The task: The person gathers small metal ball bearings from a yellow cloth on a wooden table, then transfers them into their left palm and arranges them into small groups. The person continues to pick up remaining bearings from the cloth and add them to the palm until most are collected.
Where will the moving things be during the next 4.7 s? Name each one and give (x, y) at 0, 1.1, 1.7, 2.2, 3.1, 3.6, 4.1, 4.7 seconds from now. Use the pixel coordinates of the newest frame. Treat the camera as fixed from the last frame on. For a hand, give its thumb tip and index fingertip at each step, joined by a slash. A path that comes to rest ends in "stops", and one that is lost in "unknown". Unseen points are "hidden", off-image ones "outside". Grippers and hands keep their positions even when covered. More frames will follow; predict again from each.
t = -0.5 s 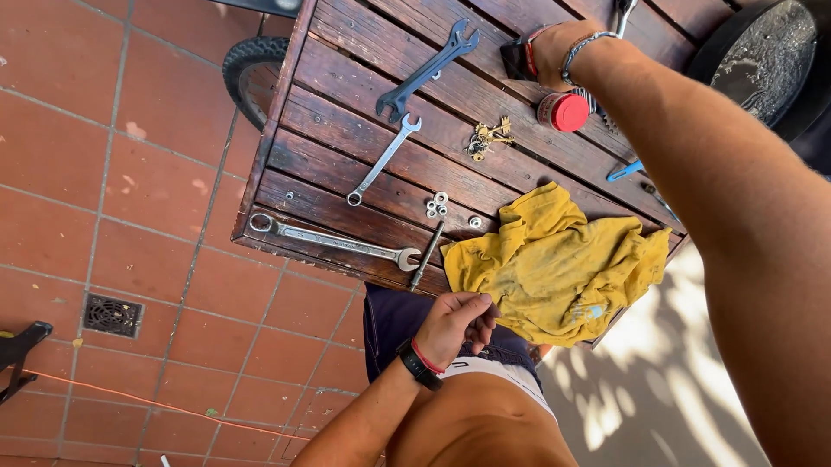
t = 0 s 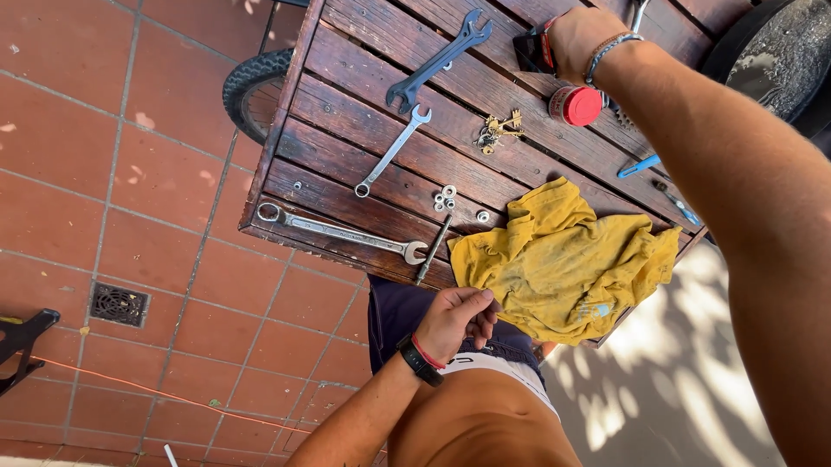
small metal ball bearings: hidden (507, 270) (599, 320) (607, 338) hidden hidden (539, 284) (533, 283)
left hand: (492, 294)/(500, 313) (522, 242)/(539, 249) (623, 296)/(635, 307) (629, 310)/(638, 322) (441, 299)/(450, 305) (533, 290)/(522, 289) (552, 282)/(543, 271) (533, 276)/(514, 263)
right hand: (580, 62)/(578, 57) (582, 243)/(582, 231) (662, 350)/(648, 330) (665, 385)/(654, 362) (591, 58)/(569, 39) (536, 284)/(519, 279) (534, 265)/(527, 266) (549, 266)/(534, 273)

